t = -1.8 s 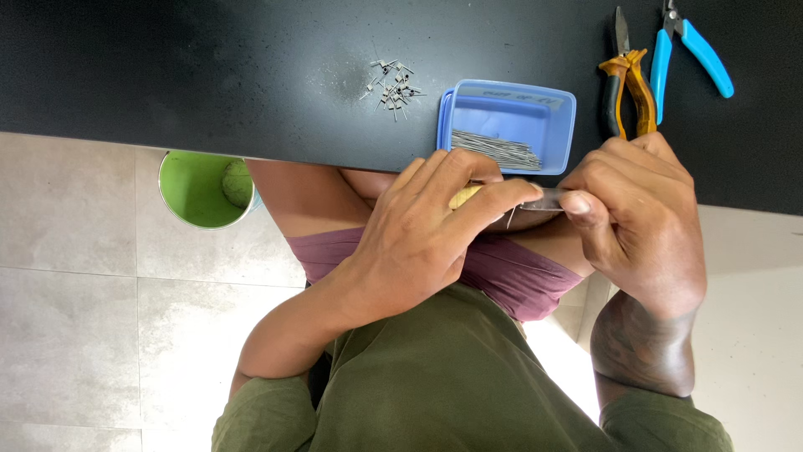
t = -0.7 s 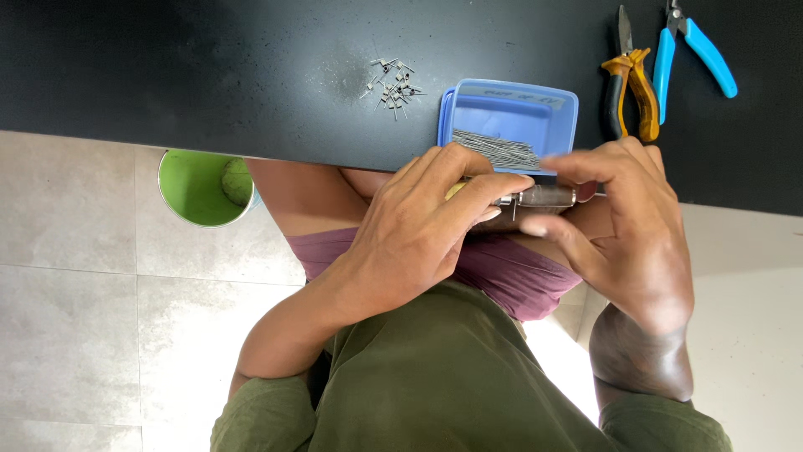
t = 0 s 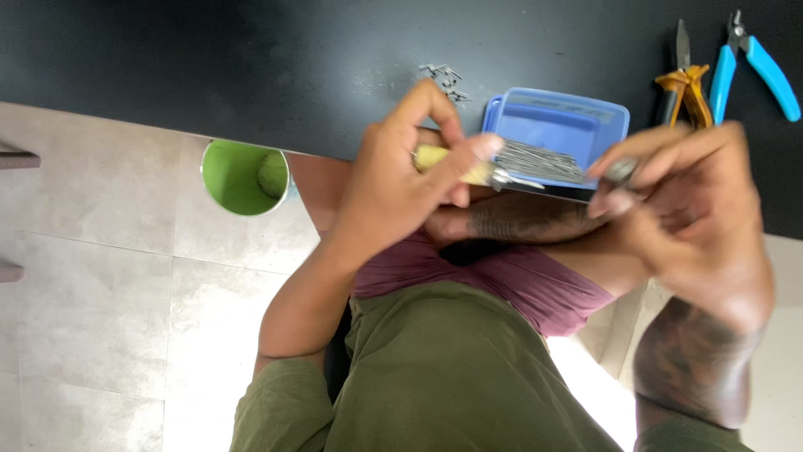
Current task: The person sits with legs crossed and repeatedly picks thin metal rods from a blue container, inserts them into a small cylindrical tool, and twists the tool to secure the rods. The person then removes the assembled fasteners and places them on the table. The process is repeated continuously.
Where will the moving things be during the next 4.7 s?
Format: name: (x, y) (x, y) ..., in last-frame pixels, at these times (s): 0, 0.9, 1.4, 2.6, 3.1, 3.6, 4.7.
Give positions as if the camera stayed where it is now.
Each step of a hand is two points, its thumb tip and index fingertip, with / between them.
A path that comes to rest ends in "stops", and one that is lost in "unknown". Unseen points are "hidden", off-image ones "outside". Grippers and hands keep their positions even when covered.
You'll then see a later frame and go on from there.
yellow-handled coiling mandrel: (462, 167) (476, 229) (495, 255) (496, 215) (502, 220) (539, 214) (544, 214)
dark metal winding cylinder: (620, 173) hidden hidden (602, 224) (572, 228) (583, 217) (587, 216)
thin metal rod: hidden hidden (539, 268) (530, 162) (538, 181) (572, 205) (555, 221)
left hand: (491, 146)/(457, 145) (489, 221)/(486, 218) (522, 263)/(532, 259) (511, 222)/(531, 211) (526, 235)/(540, 211) (530, 211)/(548, 206) (528, 206)/(573, 195)
right hand: (608, 198)/(657, 177) (566, 157)/(576, 158) (564, 254)/(553, 243) (575, 242)/(596, 195) (584, 229)/(599, 233) (565, 237)/(605, 198) (620, 219)/(611, 222)

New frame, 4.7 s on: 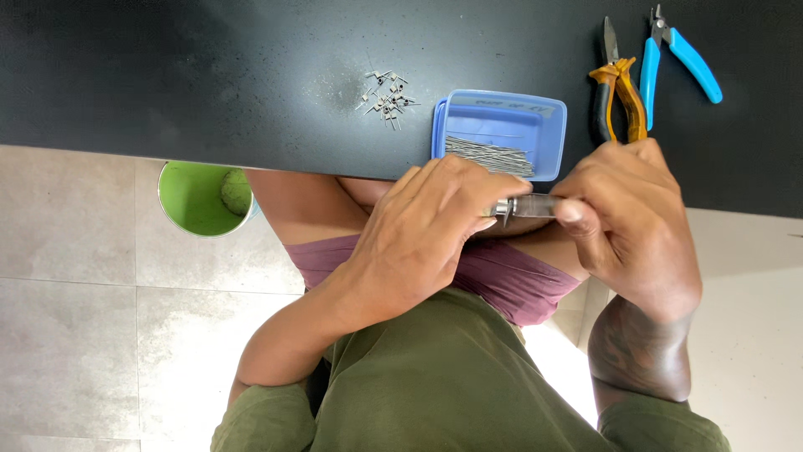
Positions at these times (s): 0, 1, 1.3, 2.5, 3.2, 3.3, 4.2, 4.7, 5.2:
yellow-handled coiling mandrel: (494, 208) (472, 205) (428, 188) (446, 234) (455, 257) (456, 259) (449, 214) (454, 215) (485, 211)
dark metal winding cylinder: (537, 206) (538, 206) (528, 200) (587, 158) hidden hidden (553, 214) (521, 216) (529, 209)
thin metal rod: (507, 213) (507, 201) (489, 194) hidden hidden hidden hidden hidden hidden
thin metal rod: hidden hidden hidden hidden (499, 258) (503, 255) (478, 160) (484, 176) (513, 198)
left hand: (481, 201)/(518, 187) (487, 211)/(477, 204) (468, 184)/(427, 173) (457, 248)/(476, 231) (479, 270)/(486, 261) (479, 276)/(490, 266) (467, 221)/(482, 205) (472, 223)/(489, 200) (473, 204)/(493, 199)
right hand: (565, 207)/(561, 210) (533, 216)/(545, 215) (523, 222)/(522, 191) (533, 203)/(526, 200) (509, 246)/(514, 239) (510, 245)/(516, 241) (534, 233)/(540, 187) (525, 225)/(548, 213) (527, 233)/(526, 189)

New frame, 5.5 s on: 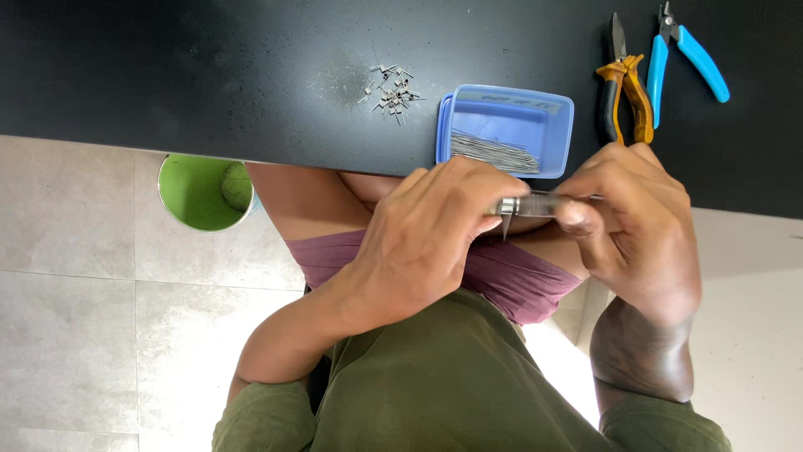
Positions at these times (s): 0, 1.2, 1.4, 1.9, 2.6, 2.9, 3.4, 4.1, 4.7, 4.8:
yellow-handled coiling mandrel: (499, 206) (496, 203) (471, 198) (482, 199) (310, 109) (399, 187) (452, 230) (453, 250) (464, 273) (464, 274)
dark metal winding cylinder: (542, 205) (548, 199) (550, 203) (554, 203) hidden hidden hidden hidden (564, 189) (564, 189)
thin metal rod: (507, 221) (521, 209) (519, 210) (524, 201) (374, 94) hidden hidden hidden hidden hidden
left hand: (485, 200)/(512, 190) (491, 202)/(513, 193) (475, 200)/(530, 192) (500, 212)/(499, 191) (345, 68)/(309, 86) (418, 161)/(399, 162) (466, 229)/(477, 226) (486, 254)/(502, 256) (490, 297)/(501, 283) (490, 300)/(510, 288)
right hand: (565, 212)/(565, 207) (547, 212)/(568, 190) (579, 200)/(583, 227) (550, 216)/(556, 212) (541, 134)/(528, 124) (503, 149)/(513, 146) (527, 154)/(536, 154) (549, 245)/(525, 237) (541, 251)/(520, 249) (543, 251)/(520, 249)

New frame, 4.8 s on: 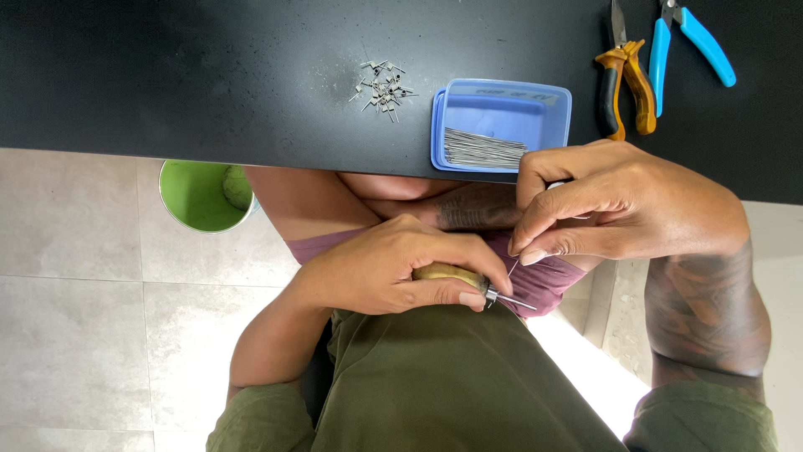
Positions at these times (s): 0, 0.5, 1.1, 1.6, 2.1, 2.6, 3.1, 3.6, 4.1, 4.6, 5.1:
yellow-handled coiling mandrel: (457, 276) (450, 258) (437, 263) (431, 266) (440, 268) (447, 263) (454, 253) (459, 259) (484, 260) (449, 214) (456, 217)
dark metal winding cylinder: (557, 187) (548, 210) (565, 215) (600, 180) hidden hidden hidden hidden (563, 159) (558, 205) (530, 217)
thin metal rod: (513, 266) (498, 247) hidden hidden hidden hidden hidden hidden hidden hidden hidden
thin metal rod: hidden hidden hidden hidden hidden (495, 137) (509, 266) (516, 247) (518, 215) (480, 158) (495, 184)
left hand: (483, 303)/(504, 289) (474, 274)/(494, 273) (457, 282)/(478, 281) (451, 291)/(469, 284) (463, 293)/(481, 288) (469, 288)/(490, 281) (479, 264)/(499, 259) (483, 279)/(493, 269) (485, 268)/(506, 263) (467, 224)/(485, 204) (477, 228)/(493, 203)
right hand: (536, 251)/(513, 249) (509, 251)/(509, 250) (520, 241)/(512, 245) (548, 180)/(523, 177) (493, 140)/(511, 141) (512, 146)/(520, 141) (532, 251)/(512, 246) (514, 257)/(507, 259) (533, 241)/(501, 151) (548, 225)/(586, 190) (542, 222)/(554, 207)

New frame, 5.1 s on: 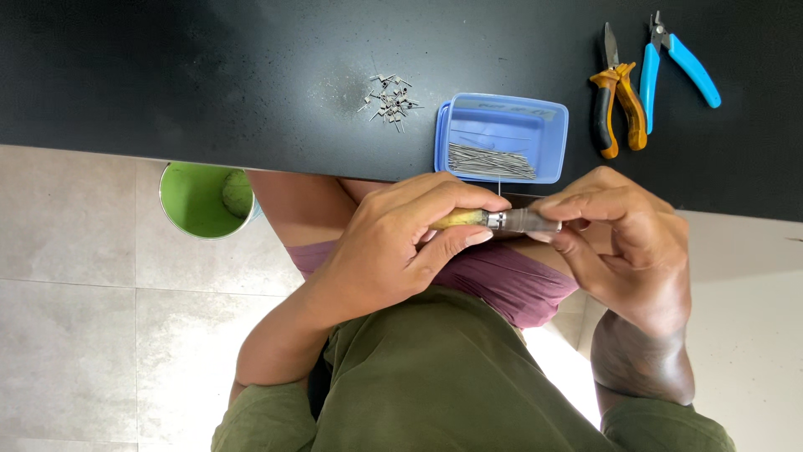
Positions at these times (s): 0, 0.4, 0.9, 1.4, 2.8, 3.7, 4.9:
yellow-handled coiling mandrel: (463, 218) (498, 207) (499, 206) (501, 205) (455, 190) (405, 204) (462, 256)
dark metal winding cylinder: (532, 221) (539, 205) (544, 204) (548, 201) (541, 201) hidden hidden
thin metal rod: (499, 188) (531, 197) (515, 238) (521, 226) (507, 198) hidden hidden
left hand: (483, 229)/(499, 206) (492, 205)/(504, 198) (485, 200)/(518, 189) (489, 200)/(523, 184) (494, 195)/(454, 177) (429, 192)/(407, 188) (486, 271)/(495, 260)
right hand: (543, 226)/(555, 212) (550, 218)/(554, 208) (528, 230)/(554, 176) (554, 205)/(576, 198) (528, 212)/(527, 193) (503, 156)/(508, 153) (516, 248)/(509, 252)

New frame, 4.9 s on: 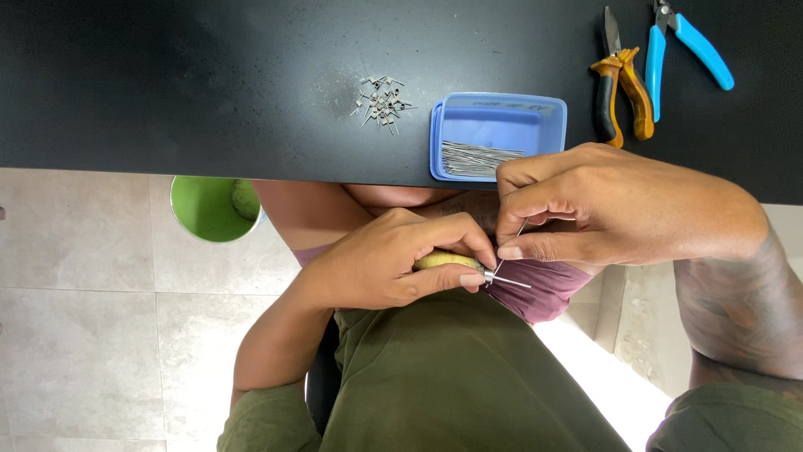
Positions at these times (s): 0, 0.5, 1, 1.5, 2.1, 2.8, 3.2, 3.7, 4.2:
yellow-handled coiling mandrel: (454, 262) (477, 251) (440, 221) (454, 218) (480, 203) (455, 198) (456, 199) (455, 202) (442, 199)
dark metal winding cylinder: hidden (561, 142) (548, 210) (525, 214) (532, 198) (535, 197) (537, 199) stops
thin metal rod: (503, 259) (495, 197) (469, 168) (492, 203) (504, 200) (504, 201) (509, 206) (506, 215) (502, 203)
left hand: (479, 278)/(489, 266) (474, 253)/(498, 245) (459, 225)/(476, 211) (474, 226)/(485, 202) (466, 203)/(489, 186) (472, 201)/(506, 182) (474, 203)/(506, 183) (458, 203)/(507, 188) (483, 204)/(439, 181)
right hand: (511, 252)/(504, 256) (527, 214)/(516, 112) (534, 231)/(577, 200) (535, 224)/(552, 199) (546, 209)/(551, 190) (531, 214)/(555, 185) (526, 231)/(544, 163) (517, 229)/(537, 162) (526, 211)/(520, 203)

